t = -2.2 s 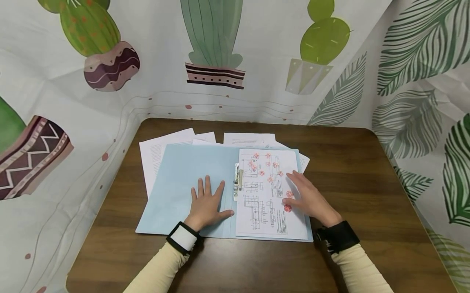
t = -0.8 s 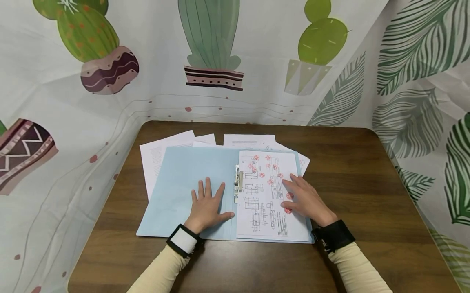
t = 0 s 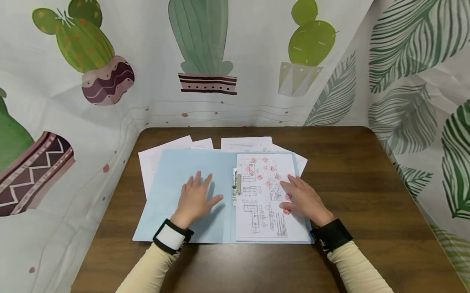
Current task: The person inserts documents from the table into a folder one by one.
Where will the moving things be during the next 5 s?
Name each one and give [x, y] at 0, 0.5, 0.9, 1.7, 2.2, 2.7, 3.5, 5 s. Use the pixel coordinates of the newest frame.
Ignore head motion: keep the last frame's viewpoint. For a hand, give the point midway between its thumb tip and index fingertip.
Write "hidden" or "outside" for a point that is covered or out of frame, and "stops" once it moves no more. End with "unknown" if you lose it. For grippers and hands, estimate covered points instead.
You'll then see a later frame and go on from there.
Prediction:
white sheet with printed paragraphs: [153, 160] [153, 160] [153, 160] [153, 160] [155, 161] [155, 160] [152, 160] [151, 119]
left hand: [212, 184] [165, 149] [142, 148] [139, 158] [142, 161] [144, 161] [140, 159] [114, 95]

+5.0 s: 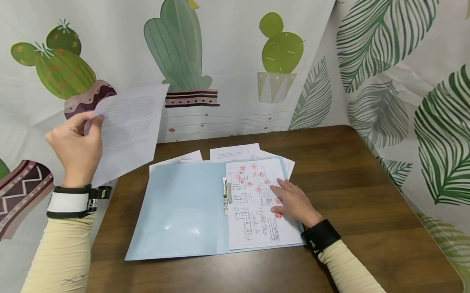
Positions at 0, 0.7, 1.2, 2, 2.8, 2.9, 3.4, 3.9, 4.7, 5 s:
white sheet with printed paragraphs: [126, 133] [181, 134] [216, 155] [237, 175] [242, 180] [244, 179] [260, 172] [266, 179] [265, 190] [261, 194]
left hand: [96, 114] [142, 118] [181, 135] [203, 154] [208, 158] [208, 158] [208, 170] [214, 201] unknown
right hand: [268, 199] [267, 199] [269, 192] [268, 182] [270, 187] [272, 186] [286, 182] [290, 186] [289, 193] [286, 195]

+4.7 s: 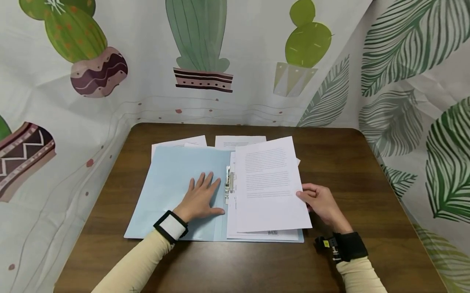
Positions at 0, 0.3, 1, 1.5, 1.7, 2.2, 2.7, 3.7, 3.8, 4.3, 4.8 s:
white sheet with printed paragraphs: [269, 184] [265, 188] [262, 192] stops
right hand: [293, 190] [291, 191] [286, 196] [285, 197] [284, 197] [284, 198] [286, 196] [286, 193] [287, 192] [284, 180] [289, 168]

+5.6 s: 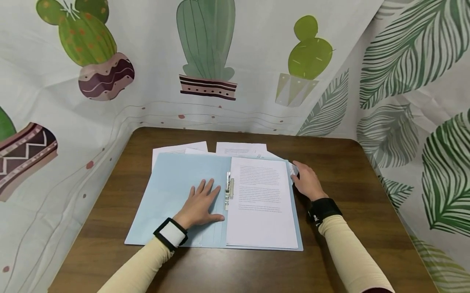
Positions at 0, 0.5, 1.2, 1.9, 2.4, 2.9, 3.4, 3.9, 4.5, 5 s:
white sheet with technical drawing: [292, 168] [292, 169] [295, 172] [295, 171] [300, 173] [325, 176] [348, 168] [351, 163] [312, 181] [287, 192]
right hand: [289, 169] [289, 169] [293, 167] [292, 169] [316, 165] [356, 158] [389, 148] [391, 138] [340, 145] [306, 154]

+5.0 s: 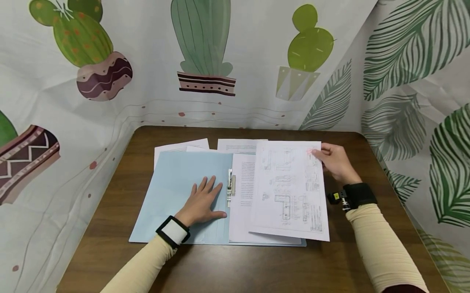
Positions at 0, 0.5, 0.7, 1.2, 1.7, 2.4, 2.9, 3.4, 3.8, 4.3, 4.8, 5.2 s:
white sheet with technical drawing: [289, 188] [273, 194] [270, 195] [266, 196] stops
right hand: [308, 149] [289, 155] [286, 156] [280, 157] [278, 157] [278, 158] [285, 159] [283, 165] [279, 170] [273, 196] [274, 201] unknown

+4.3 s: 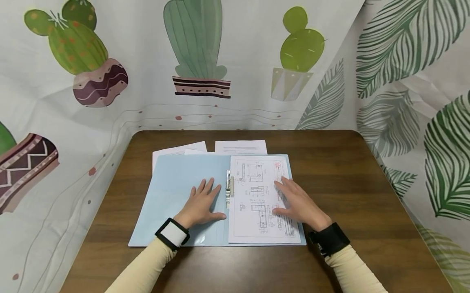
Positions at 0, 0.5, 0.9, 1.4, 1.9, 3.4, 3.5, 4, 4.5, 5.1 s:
white paper sheet: [179, 149] [179, 149] [179, 149] [179, 149] [179, 149] [179, 149] [179, 149] [181, 148] [179, 149] [168, 149]
left hand: [220, 200] [220, 199] [220, 195] [201, 160] [177, 144] [152, 154] [152, 154] [152, 155] [150, 157] [142, 157]

